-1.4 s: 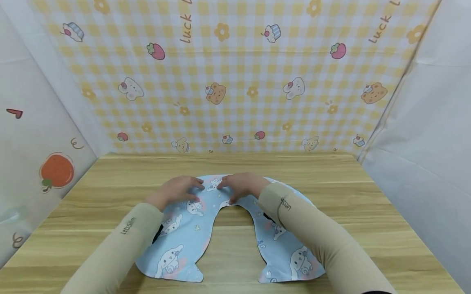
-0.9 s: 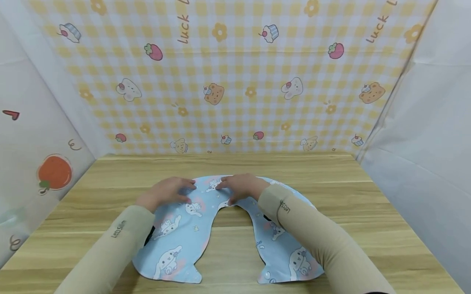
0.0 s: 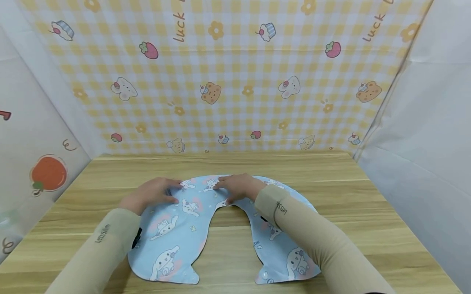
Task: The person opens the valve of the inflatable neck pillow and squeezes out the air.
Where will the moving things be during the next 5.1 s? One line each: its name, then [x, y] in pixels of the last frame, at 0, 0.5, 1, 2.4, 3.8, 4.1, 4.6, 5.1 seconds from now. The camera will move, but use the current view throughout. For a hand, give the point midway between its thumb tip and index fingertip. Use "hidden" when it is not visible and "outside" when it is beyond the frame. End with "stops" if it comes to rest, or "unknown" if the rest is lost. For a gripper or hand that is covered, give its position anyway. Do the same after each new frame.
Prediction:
left hand: [177, 197] [170, 197] [159, 203] [157, 252] [177, 253] [165, 251] [163, 250] [161, 253]
right hand: [216, 197] [216, 197] [216, 198] [187, 246] [193, 220] [192, 220] [182, 238] [183, 230]

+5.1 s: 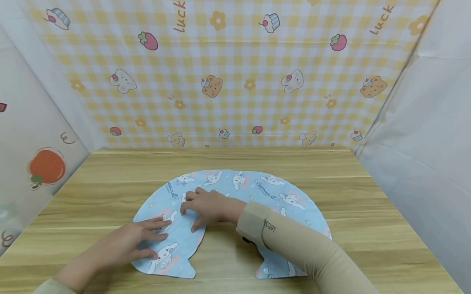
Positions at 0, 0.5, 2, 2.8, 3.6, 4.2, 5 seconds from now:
left hand: [161, 248] [150, 252] [159, 235] [173, 207] [165, 210] [173, 230] [155, 238]
right hand: [183, 225] [182, 219] [185, 206] [190, 197] [207, 188] [189, 215] [194, 219]

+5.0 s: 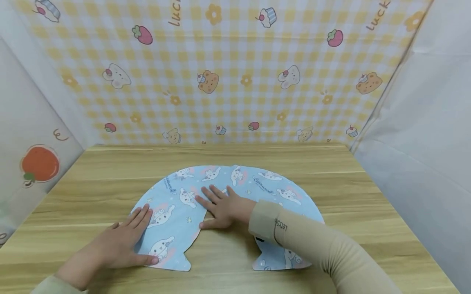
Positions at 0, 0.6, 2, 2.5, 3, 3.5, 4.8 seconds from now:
left hand: [151, 235] [160, 230] [168, 215] [177, 210] [187, 188] [192, 182] [198, 185]
right hand: [191, 215] [166, 243] [190, 193] [195, 190] [201, 187] [201, 186] [227, 181]

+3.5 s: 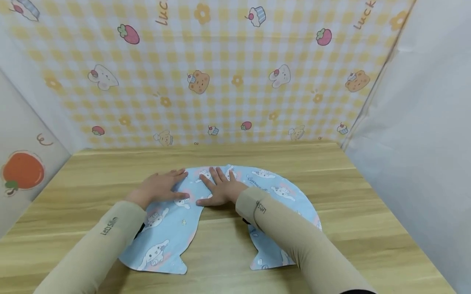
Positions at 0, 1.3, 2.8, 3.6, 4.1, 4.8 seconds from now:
left hand: [185, 185] [191, 187] [182, 193] [183, 198] [180, 202] [178, 202]
right hand: [194, 189] [220, 182] [247, 203] [255, 212] [261, 221] [263, 222]

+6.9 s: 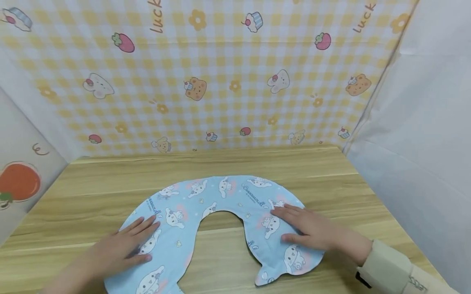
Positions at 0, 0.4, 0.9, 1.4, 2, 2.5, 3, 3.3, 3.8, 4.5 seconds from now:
light blue U-shaped inflatable neck pillow: [221, 198] [220, 199] [220, 197] [220, 196] [221, 197] [221, 196] [220, 191] [219, 188] [220, 183] [220, 175]
left hand: [153, 242] [165, 214] [186, 204] [151, 226] [144, 254] [145, 252] [146, 245] [146, 240] [150, 231] [154, 218]
right hand: [273, 225] [254, 206] [260, 205] [282, 216] [277, 238] [276, 237] [273, 231] [272, 226] [271, 220] [268, 206]

